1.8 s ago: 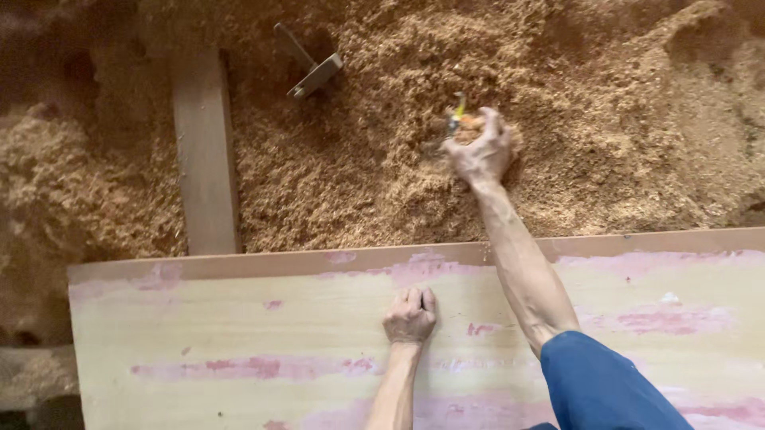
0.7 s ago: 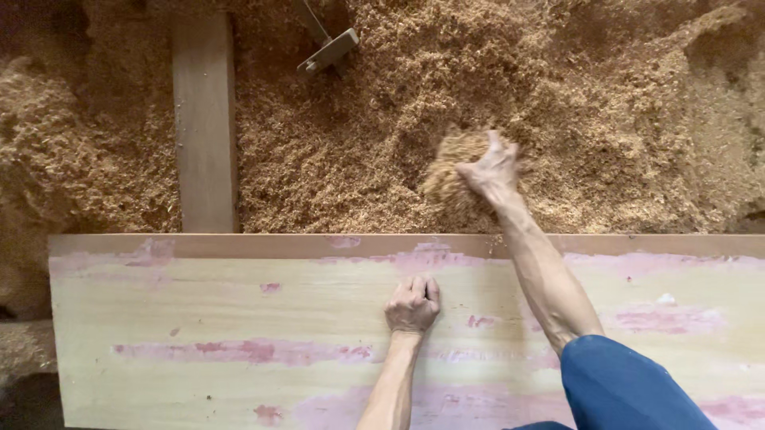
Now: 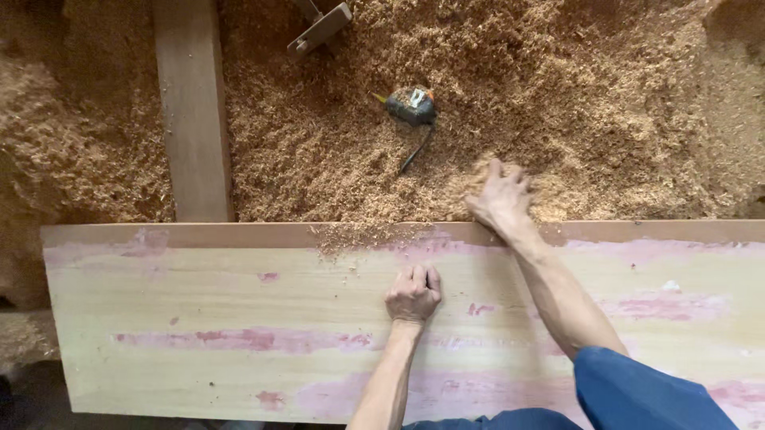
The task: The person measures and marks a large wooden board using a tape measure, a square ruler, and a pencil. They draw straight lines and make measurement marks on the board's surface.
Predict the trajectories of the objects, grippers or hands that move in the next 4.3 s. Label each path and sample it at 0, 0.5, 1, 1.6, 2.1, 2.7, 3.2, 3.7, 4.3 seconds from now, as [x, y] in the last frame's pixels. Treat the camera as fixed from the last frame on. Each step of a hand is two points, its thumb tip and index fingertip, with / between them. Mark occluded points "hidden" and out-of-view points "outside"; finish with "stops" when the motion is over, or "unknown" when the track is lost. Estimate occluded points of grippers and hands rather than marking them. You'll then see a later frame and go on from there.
black and orange tape measure: [411, 106] [445, 90] [568, 46] [545, 34] [515, 146] [366, 269] [350, 297] [363, 298] [406, 324]
left hand: [431, 266]/[424, 279] [427, 271]/[424, 281] [429, 267]/[426, 277] [425, 258]/[422, 267] [428, 256]/[427, 263] [351, 289]/[340, 274] [318, 319]/[300, 300] [330, 340]/[319, 313] [201, 320]/[204, 323]
right hand: [467, 195]/[499, 162] [392, 126]/[392, 84] [446, 142]/[498, 106] [532, 56]/[561, 23] [498, 164]/[518, 131] [443, 237]/[478, 202] [328, 135]/[376, 115] [386, 344]/[391, 360] [222, 308]/[231, 305]

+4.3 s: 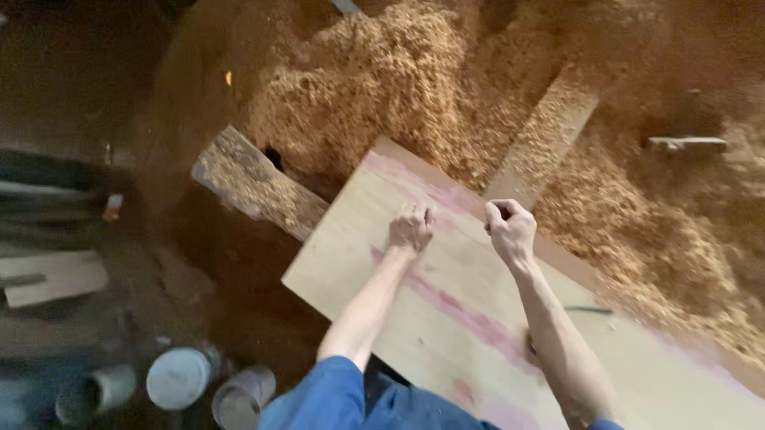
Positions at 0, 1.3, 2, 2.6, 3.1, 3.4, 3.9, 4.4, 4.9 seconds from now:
steel square ruler with red handle: [347, 7] [347, 7] [347, 7] [544, 13] [560, 252] [538, 263] [523, 231] stops
left hand: [432, 209]/[424, 215] [408, 196]/[402, 199] [425, 193]/[418, 195] [430, 196]/[422, 201] [445, 216]/[436, 219] [441, 226]/[430, 230] [424, 200]/[418, 192] [412, 184]/[406, 183] [426, 178]/[420, 178]
right hand: [489, 209]/[488, 212] [376, 17]/outside [453, 38]/[455, 46] [528, 52]/[521, 64] [547, 289]/[543, 292] [554, 306]/[557, 305] [422, 106]/[448, 74] [368, 78]/[372, 34] [434, 83]/[415, 60]

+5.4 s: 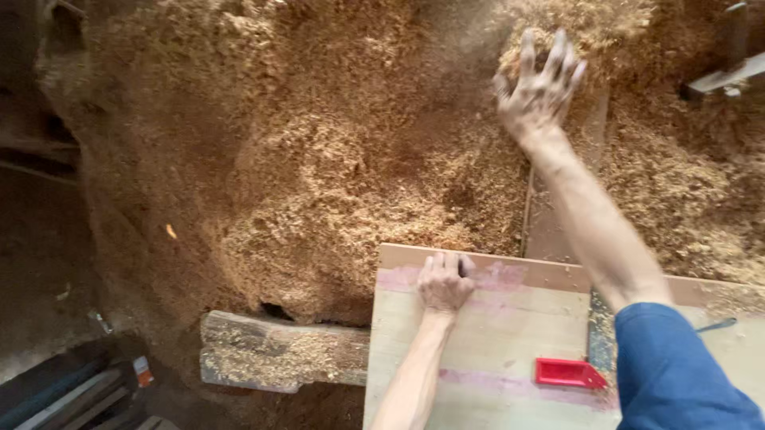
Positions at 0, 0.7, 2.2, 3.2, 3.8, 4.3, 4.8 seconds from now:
steel square ruler with red handle: [601, 328] [601, 328] [601, 328] [511, 381] outside [623, 376] [760, 290]
black pencil: hidden hidden [679, 379] outside outside outside outside
left hand: [458, 257]/[455, 265] [459, 252]/[453, 256] [446, 310]/[443, 318] [558, 395]/[536, 387] outside outside outside
right hand: [500, 76]/[537, 34] [378, 115]/[384, 84] [660, 372]/[669, 372] outside outside outside outside

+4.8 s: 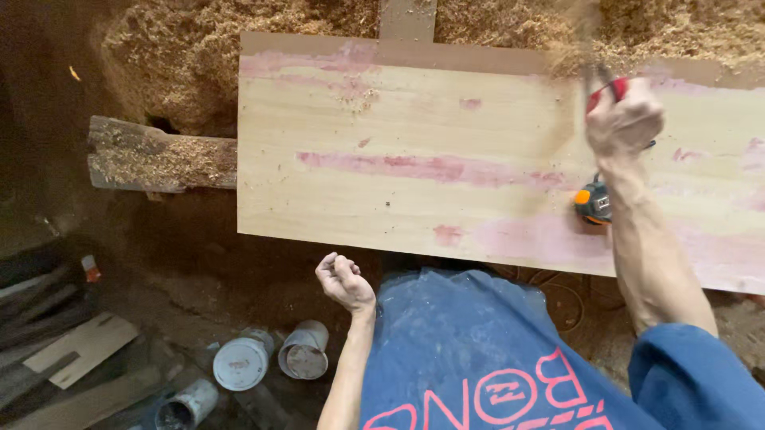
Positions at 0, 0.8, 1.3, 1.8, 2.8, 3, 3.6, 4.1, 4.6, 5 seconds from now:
black and orange tape measure: [594, 203] [594, 203] [594, 203] [573, 250] [486, 252] [506, 242] [548, 235] [567, 233] [682, 164] [682, 164]
steel square ruler with red handle: [592, 60] [520, 114] [748, 203] [700, 222] [591, 218] outside [589, 169] [488, 192] [509, 207] [540, 242]
black pencil: [607, 81] [598, 160] outside [681, 270] [694, 233] outside [664, 252] [565, 227] [580, 150] [630, 161]
left hand: [338, 260]/[337, 257] [381, 234]/[385, 233] [595, 260]/[601, 229] [590, 264]/[594, 242] [506, 255]/[488, 240] [527, 248]/[511, 230] [549, 242]/[570, 234] [494, 242]/[463, 221] [504, 255]/[477, 229] [526, 272]/[524, 273]
right hand: [609, 79]/[616, 93] [587, 154]/[586, 155] [753, 274]/[744, 290] [709, 268]/[710, 278] [676, 233]/[686, 220] outside [640, 248]/[641, 258] [556, 248]/[568, 218] [561, 168]/[562, 151] [617, 173]/[597, 178]

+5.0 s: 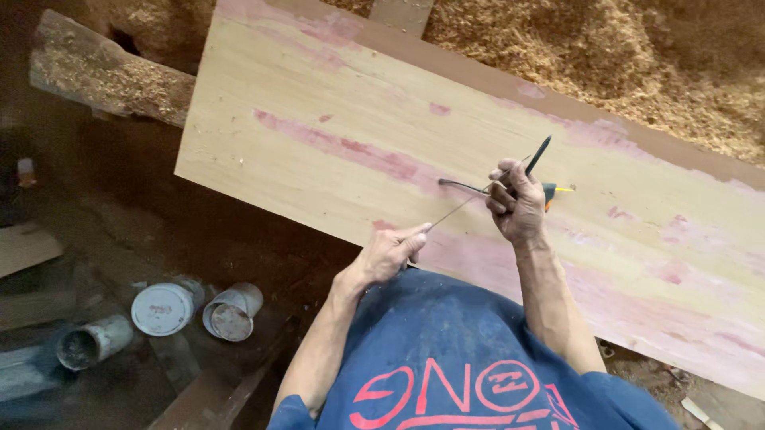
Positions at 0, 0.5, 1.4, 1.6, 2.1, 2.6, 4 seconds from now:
steel square ruler with red handle: [445, 217] [462, 187] [470, 134] [475, 131] [476, 121] [480, 118] [478, 114]
black pencil: [535, 158] [564, 137] [537, 44] [542, 38] [525, 39] [528, 34] outside
left hand: [425, 240]/[424, 243] [425, 222]/[428, 210] [450, 175]/[406, 186] [444, 167]/[423, 181] [453, 165]/[434, 186] [455, 159]/[433, 187] [455, 154]/[435, 181]
right hand: [523, 166]/[506, 167] [542, 132]/[540, 143] [520, 51]/[515, 54] [525, 43]/[520, 49] [520, 49]/[514, 37] [524, 48]/[516, 38] [521, 3]/outside

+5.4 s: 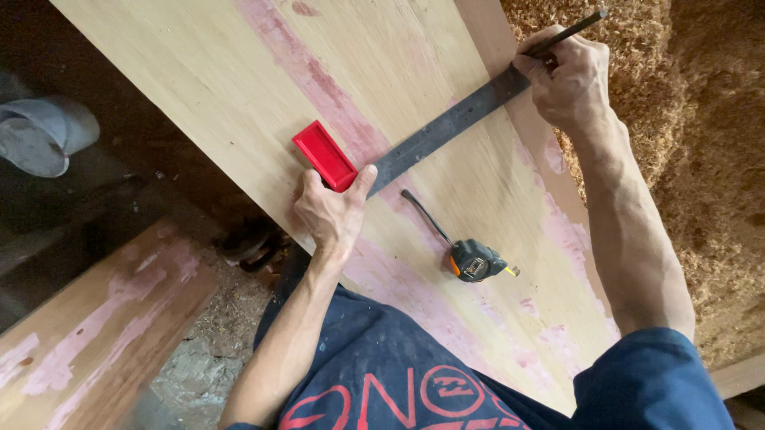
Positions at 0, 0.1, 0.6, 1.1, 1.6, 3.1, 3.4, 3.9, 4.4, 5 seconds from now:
steel square ruler with red handle: [428, 139] [428, 139] [429, 132] [296, 212] [199, 247] [207, 266] [209, 265] [211, 265] [268, 241] [426, 131]
black pencil: [564, 33] [566, 37] [573, 20] [516, 182] [340, 226] [303, 233] [299, 230] [289, 239] [413, 213] [514, 144]
left hand: [373, 167]/[331, 181] [373, 168]/[332, 182] [372, 163]/[334, 178] [233, 236]/[213, 238] [151, 278]/[129, 285] [155, 293]/[132, 291] [156, 292]/[135, 295] [160, 292]/[133, 298] [214, 273]/[190, 268] [381, 158]/[325, 168]
right hand: [524, 56]/[526, 52] [523, 57]/[526, 54] [528, 45]/[529, 39] [479, 177]/[479, 177] [308, 223]/[310, 212] [273, 224]/[275, 216] [269, 220]/[272, 213] [262, 223]/[260, 220] [383, 186]/[386, 173] [511, 107]/[525, 100]

